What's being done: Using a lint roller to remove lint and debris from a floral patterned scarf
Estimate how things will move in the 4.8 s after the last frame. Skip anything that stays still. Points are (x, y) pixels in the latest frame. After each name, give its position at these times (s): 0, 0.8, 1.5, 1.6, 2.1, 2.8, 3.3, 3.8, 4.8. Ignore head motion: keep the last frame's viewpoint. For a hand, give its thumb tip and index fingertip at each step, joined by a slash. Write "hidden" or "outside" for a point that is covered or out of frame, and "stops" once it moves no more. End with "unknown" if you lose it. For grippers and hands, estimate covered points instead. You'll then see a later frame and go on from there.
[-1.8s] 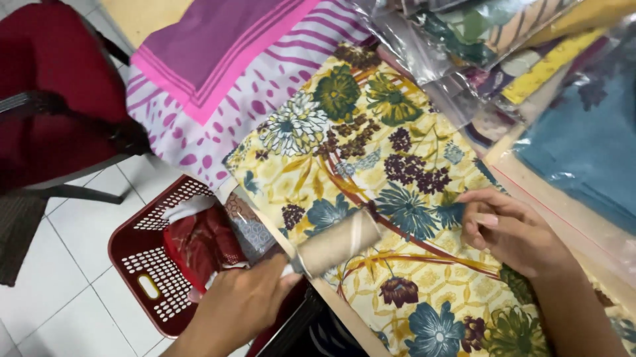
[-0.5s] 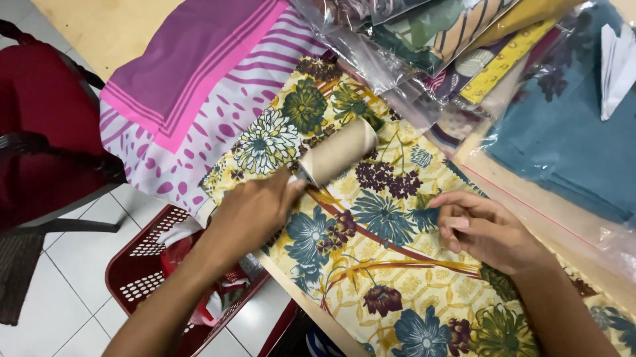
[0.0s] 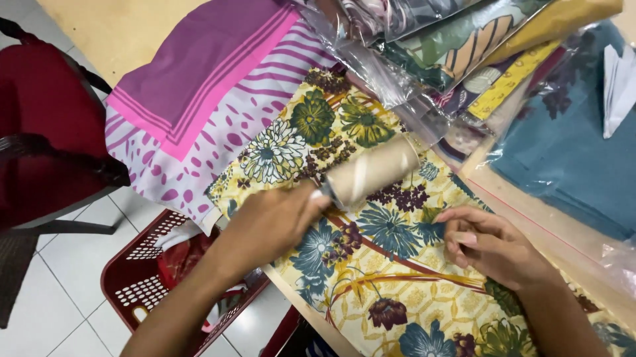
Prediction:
beige lint roller: (369, 173) (328, 114) (330, 161) (346, 202) (305, 159) (306, 173) (258, 145) (264, 182) (294, 181)
left hand: (322, 199)/(311, 212) (285, 153)/(278, 172) (283, 198)/(281, 211) (303, 228)/(296, 227) (265, 206)/(265, 224) (266, 214)/(265, 229) (231, 187)/(229, 206) (230, 217)/(237, 236) (250, 229)/(249, 241)

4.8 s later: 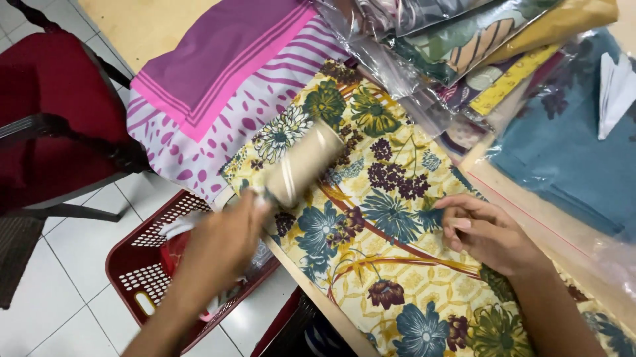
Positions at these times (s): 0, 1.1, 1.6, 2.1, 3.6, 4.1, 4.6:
beige lint roller: (302, 165) (336, 283) (226, 191) (336, 263) (316, 181) (335, 183) (341, 185)
left hand: (259, 207)/(257, 220) (303, 323)/(291, 327) (209, 236)/(211, 254) (300, 296)/(297, 317) (282, 213)/(275, 229) (297, 219)/(286, 229) (301, 215)/(291, 227)

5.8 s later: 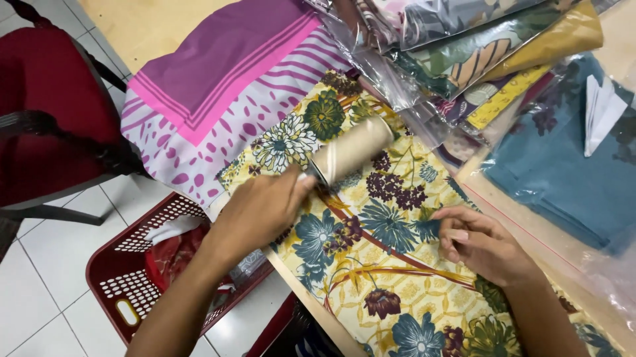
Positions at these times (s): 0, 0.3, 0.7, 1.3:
beige lint roller: (350, 150) (332, 141) (355, 153) (352, 145)
left hand: (307, 177)/(301, 200) (298, 166)/(284, 194) (315, 180)/(304, 200) (313, 176)/(304, 198)

